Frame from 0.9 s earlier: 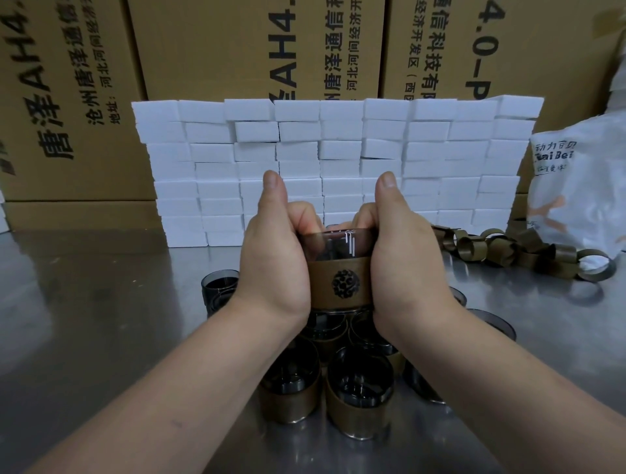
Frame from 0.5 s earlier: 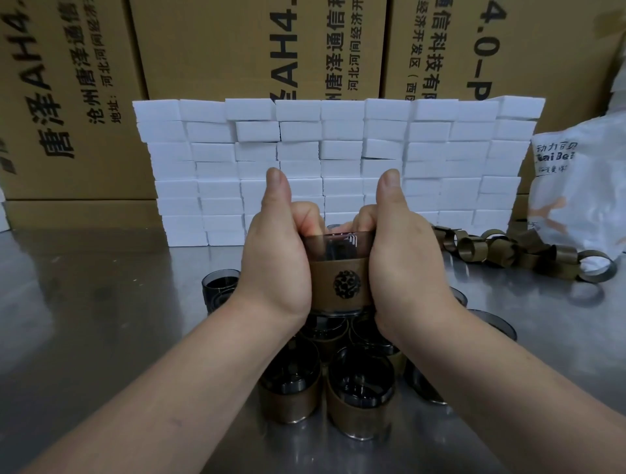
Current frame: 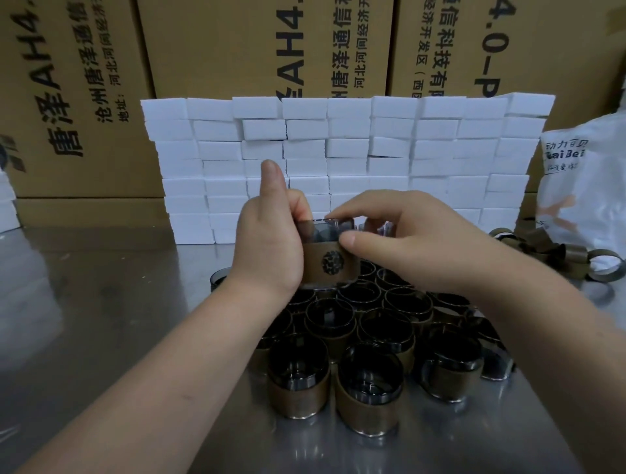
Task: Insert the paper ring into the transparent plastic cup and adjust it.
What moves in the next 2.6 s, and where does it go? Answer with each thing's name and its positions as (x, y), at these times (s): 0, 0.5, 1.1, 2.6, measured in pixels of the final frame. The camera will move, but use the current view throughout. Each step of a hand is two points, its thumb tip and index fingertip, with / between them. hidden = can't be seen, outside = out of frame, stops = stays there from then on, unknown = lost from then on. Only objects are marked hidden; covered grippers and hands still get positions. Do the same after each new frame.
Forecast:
smoky transparent cup with brown paper ring: (327, 253) (345, 253) (351, 260) (338, 256)
left hand: (268, 161)/(310, 239) (311, 214)/(326, 203) (348, 238)/(354, 246) (350, 304)/(331, 281)
right hand: (328, 235)/(318, 223) (337, 258)/(352, 254) (349, 237)/(367, 253) (328, 252)/(351, 257)

